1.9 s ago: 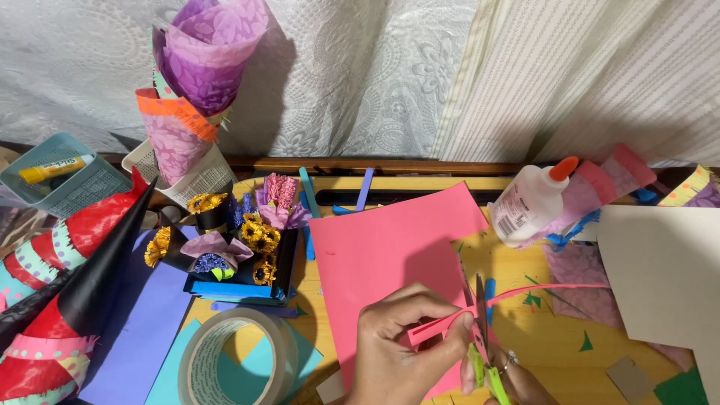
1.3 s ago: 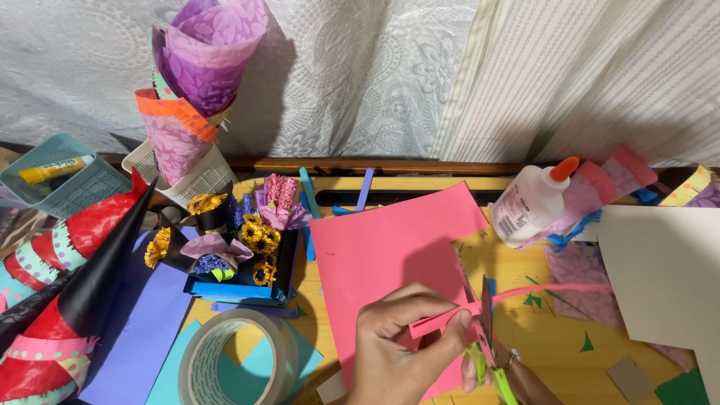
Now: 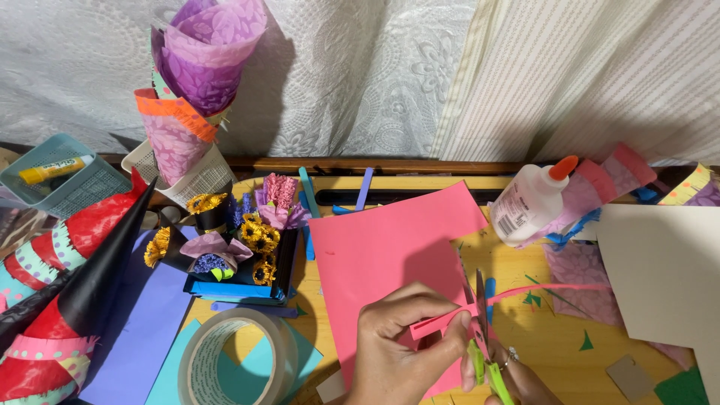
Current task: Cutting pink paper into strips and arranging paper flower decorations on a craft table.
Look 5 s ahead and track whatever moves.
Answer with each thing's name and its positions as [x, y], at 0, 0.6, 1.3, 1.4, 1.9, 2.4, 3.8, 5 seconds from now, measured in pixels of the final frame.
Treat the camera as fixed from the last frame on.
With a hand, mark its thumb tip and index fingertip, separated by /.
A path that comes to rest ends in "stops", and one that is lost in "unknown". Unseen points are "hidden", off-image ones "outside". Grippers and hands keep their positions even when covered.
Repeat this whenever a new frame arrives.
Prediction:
right hand: [487, 394]/[472, 382] [488, 395]/[475, 383] [492, 382]/[476, 371] [486, 364]/[472, 373] [484, 368]/[467, 368] [480, 377]/[470, 379] [480, 384]/[469, 375] [490, 389]/[472, 380]

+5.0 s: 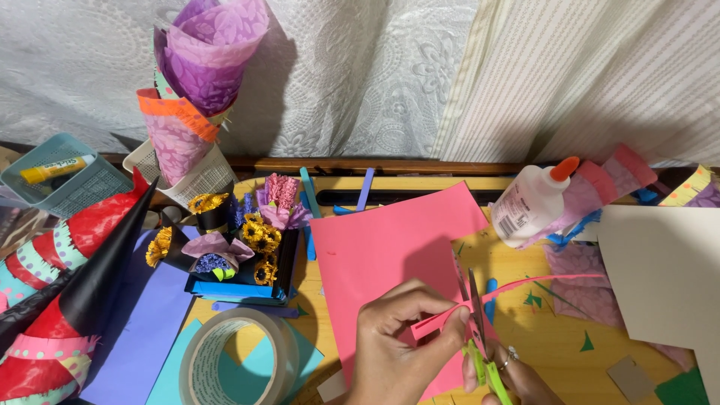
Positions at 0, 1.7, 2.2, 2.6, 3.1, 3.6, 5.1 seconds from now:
right hand: [489, 388]/[471, 379] [490, 375]/[481, 379] [485, 381]/[472, 379] [482, 370]/[476, 378] [477, 359]/[472, 380] [485, 362]/[476, 380] [485, 384]/[472, 382]

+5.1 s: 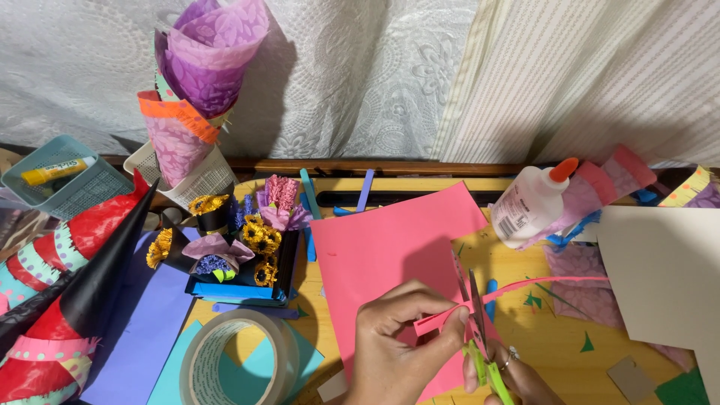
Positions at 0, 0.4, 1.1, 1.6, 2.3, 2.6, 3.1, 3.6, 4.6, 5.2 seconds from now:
right hand: [486, 384]/[473, 382] [479, 368]/[469, 378] [481, 387]/[470, 371] [494, 379]/[482, 380] [476, 370]/[465, 372] [484, 392]/[467, 352] [483, 374]/[472, 366] [488, 374]/[476, 374] [488, 394]/[472, 367] [493, 382]/[482, 379]

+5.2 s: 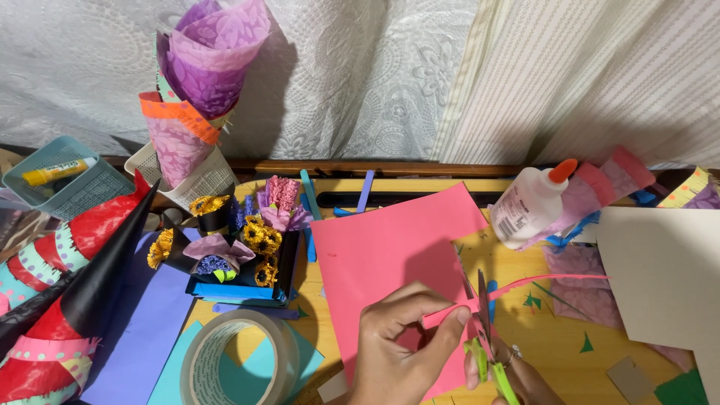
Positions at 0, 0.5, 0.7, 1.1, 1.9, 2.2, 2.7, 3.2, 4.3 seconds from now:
right hand: [492, 383]/[482, 380] [490, 366]/[488, 377] [496, 391]/[487, 377] [480, 378]/[471, 378] [496, 388]/[477, 366] [498, 397]/[480, 378] [503, 392]/[480, 376] [481, 388]/[470, 373] [487, 393]/[467, 365]

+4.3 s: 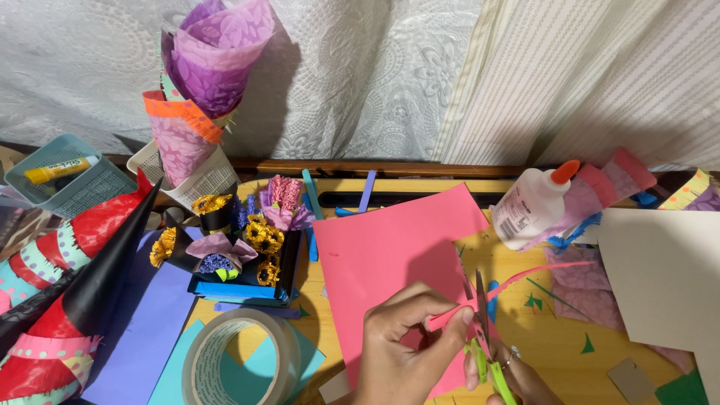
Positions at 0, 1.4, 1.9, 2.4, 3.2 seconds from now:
green-handled scissors: [486, 343] [504, 358] [501, 357] [498, 356] [494, 352]
pink paper strip: [507, 282] [536, 305] [532, 299] [531, 300] [523, 298]
left hand: [468, 311]/[472, 326] [484, 324]/[497, 343] [483, 322]/[497, 344] [481, 323]/[498, 334] [480, 323]/[486, 329]
right hand: [487, 392]/[468, 364] [504, 402]/[477, 348] unknown

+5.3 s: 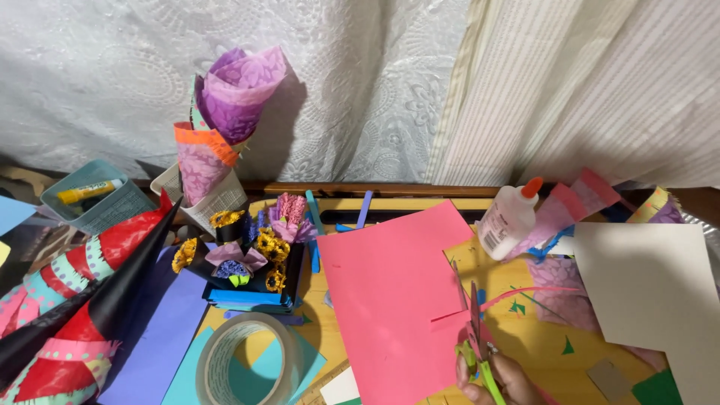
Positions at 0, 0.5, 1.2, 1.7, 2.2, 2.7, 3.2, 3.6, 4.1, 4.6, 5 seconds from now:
green-handled scissors: [476, 348] [472, 344] [465, 337] [468, 335] [478, 327] [507, 290] [469, 269] [465, 272] [465, 274] [524, 271] [541, 281]
pink paper strip: [502, 297] [493, 296] [486, 297] [488, 299] [495, 291] [532, 256] [485, 221] [479, 219] [480, 225] [548, 226] [562, 243]
black paper cone sunflower bouquet: [195, 258] [195, 258] [176, 256] [217, 292] [365, 339] [426, 373] [429, 366] [432, 375] [431, 369] [283, 393] [177, 298]
right hand: [471, 372]/[462, 357] [463, 385]/[458, 358] [483, 346]/[462, 341] [482, 340]/[462, 325] [466, 373]/[460, 343] [473, 341]/[470, 333] [441, 331]/[445, 318] [437, 338]/[439, 324] [439, 342]/[441, 324] [488, 333]/[483, 315] [507, 336]/[505, 333]

